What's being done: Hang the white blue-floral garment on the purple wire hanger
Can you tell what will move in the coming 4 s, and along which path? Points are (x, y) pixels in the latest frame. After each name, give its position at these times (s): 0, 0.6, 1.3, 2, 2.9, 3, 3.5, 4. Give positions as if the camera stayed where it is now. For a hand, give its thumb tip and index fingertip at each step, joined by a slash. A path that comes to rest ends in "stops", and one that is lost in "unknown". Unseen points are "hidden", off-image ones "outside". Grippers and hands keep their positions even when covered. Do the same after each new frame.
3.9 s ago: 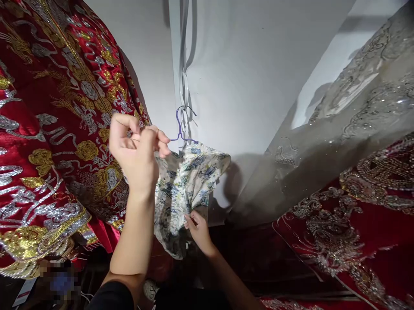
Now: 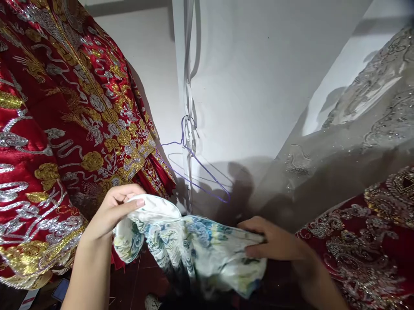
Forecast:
white blue-floral garment: (191, 245) (187, 213) (205, 195) (204, 195) (208, 200) (208, 201) (203, 196) (204, 196)
left hand: (147, 203)/(146, 206) (144, 194)/(143, 192) (156, 156)/(163, 153) (158, 163)/(157, 164) (153, 183)/(152, 183) (152, 172)/(155, 170) (144, 175)/(145, 172) (140, 173)/(139, 168)
right hand: (247, 259)/(242, 249) (201, 160)/(201, 164) (231, 154)/(225, 155) (233, 154)/(226, 156) (228, 159)/(219, 159) (227, 159)/(218, 157) (223, 161)/(214, 157) (229, 158)/(220, 155)

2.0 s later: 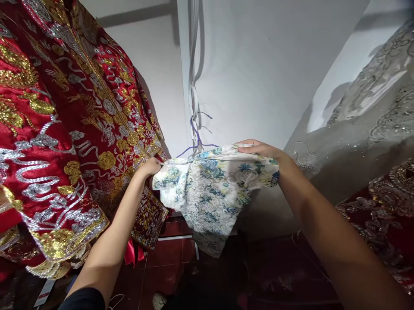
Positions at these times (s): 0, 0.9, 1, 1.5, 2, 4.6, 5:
white blue-floral garment: (210, 191) (214, 196) (214, 197) (209, 193) (210, 192) (204, 202) (204, 193)
left hand: (165, 162)/(164, 163) (160, 181)/(160, 181) (160, 171)/(162, 169) (152, 174)/(152, 171) (148, 171)/(148, 167) unknown
right hand: (237, 151)/(230, 153) (233, 156)/(224, 156) (232, 156)/(223, 154) (228, 158)/(219, 154) (234, 155)/(225, 153) (259, 168)/(252, 173) (255, 171)/(260, 169)

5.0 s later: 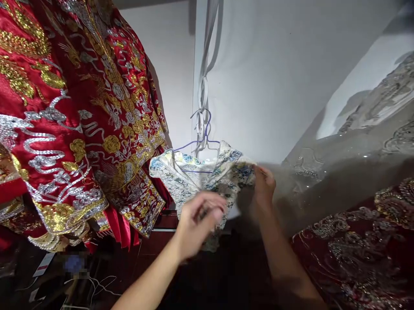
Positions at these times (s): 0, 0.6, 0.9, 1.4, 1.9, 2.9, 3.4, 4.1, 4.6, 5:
white blue-floral garment: (204, 188) (198, 189) (200, 190) (207, 192) (210, 190) (222, 197) (189, 212) (215, 224) (201, 214) (196, 203)
purple wire hanger: (204, 147) (204, 147) (204, 147) (204, 147) (204, 147) (204, 147) (204, 147) (204, 147) (204, 147) (216, 151)
left hand: (213, 211)/(218, 206) (198, 201)/(201, 202) (199, 202)/(201, 199) (207, 174)/(188, 155) (213, 154)/(202, 140) (196, 163)/(187, 154) (157, 181)/(161, 182) (202, 214)/(200, 224) (161, 202)/(159, 205) (180, 170)/(183, 172)
right hand: (258, 171)/(263, 169) (200, 206)/(198, 203) (199, 208)/(197, 205) (207, 211)/(205, 212) (214, 194)/(212, 188) (301, 183)/(300, 186) (217, 191)/(216, 194) (222, 204)/(213, 208) (224, 178)/(217, 177) (226, 185)/(217, 182)

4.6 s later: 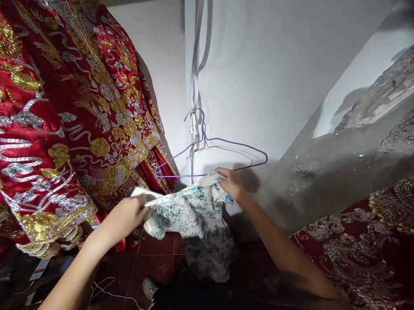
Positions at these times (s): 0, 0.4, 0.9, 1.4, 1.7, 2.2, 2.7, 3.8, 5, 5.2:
white blue-floral garment: (194, 217) (188, 205) (208, 195) (202, 200) (207, 187) (181, 258) (176, 216) (191, 187) (194, 187) (194, 190)
purple wire hanger: (207, 152) (208, 153) (200, 149) (197, 146) (217, 129) (170, 185) (169, 159) (187, 150) stops
left hand: (153, 206)/(151, 209) (172, 172)/(175, 174) (167, 155)/(173, 152) (164, 157)/(164, 157) (173, 135)/(173, 132) (181, 199)/(182, 200) (144, 159)/(142, 153) (183, 206)/(184, 212) (197, 226)/(197, 231) (200, 225)/(198, 231)
right hand: (218, 180)/(211, 179) (220, 187)/(210, 183) (255, 176)/(252, 175) (256, 158)/(236, 166) (277, 165)/(273, 168) (217, 227)/(205, 214) (221, 156)/(221, 163) (188, 218)/(185, 227) (197, 204)/(197, 214) (199, 172)/(197, 179)

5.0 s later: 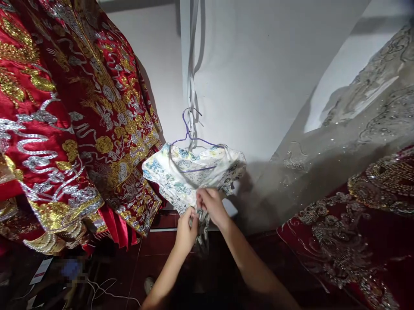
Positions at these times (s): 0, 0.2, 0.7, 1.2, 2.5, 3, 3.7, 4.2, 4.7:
white blue-floral garment: (193, 181) (193, 183) (189, 187) (180, 183) (178, 218) (186, 205) (185, 189) (202, 195) (202, 195)
left hand: (197, 217)/(197, 222) (199, 216)/(198, 222) (187, 162)/(187, 154) (129, 171)/(134, 171) (187, 225)/(192, 212) (174, 217)/(171, 221) (160, 158)/(162, 160) (168, 151)/(168, 156) (162, 149)/(165, 146)
right hand: (196, 196)/(196, 205) (197, 165)/(195, 172) (194, 157)/(192, 167) (185, 196)/(186, 206) (176, 233)/(189, 221) (192, 177)/(187, 164) (205, 172)/(210, 179) (241, 168)/(244, 152) (217, 158)/(213, 155)

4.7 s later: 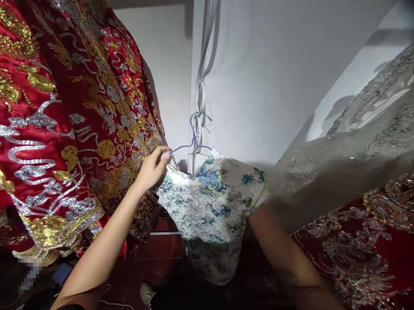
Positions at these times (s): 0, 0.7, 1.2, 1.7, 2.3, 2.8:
white blue-floral garment: (210, 207) (197, 213) (170, 244) (204, 207) (183, 191) (181, 202)
purple wire hanger: (194, 148) (159, 153) (208, 188) (206, 142) (204, 154) (204, 154)
left hand: (169, 156)/(171, 152) (174, 152)/(174, 151) (227, 191)/(223, 179) (173, 199)/(173, 196) (168, 207)/(171, 203) (164, 221)/(158, 217)
right hand: (226, 167)/(221, 164) (265, 181)/(223, 190) (229, 190)/(225, 192) (246, 161)/(244, 167) (198, 200)/(200, 210) (196, 210)/(198, 221)

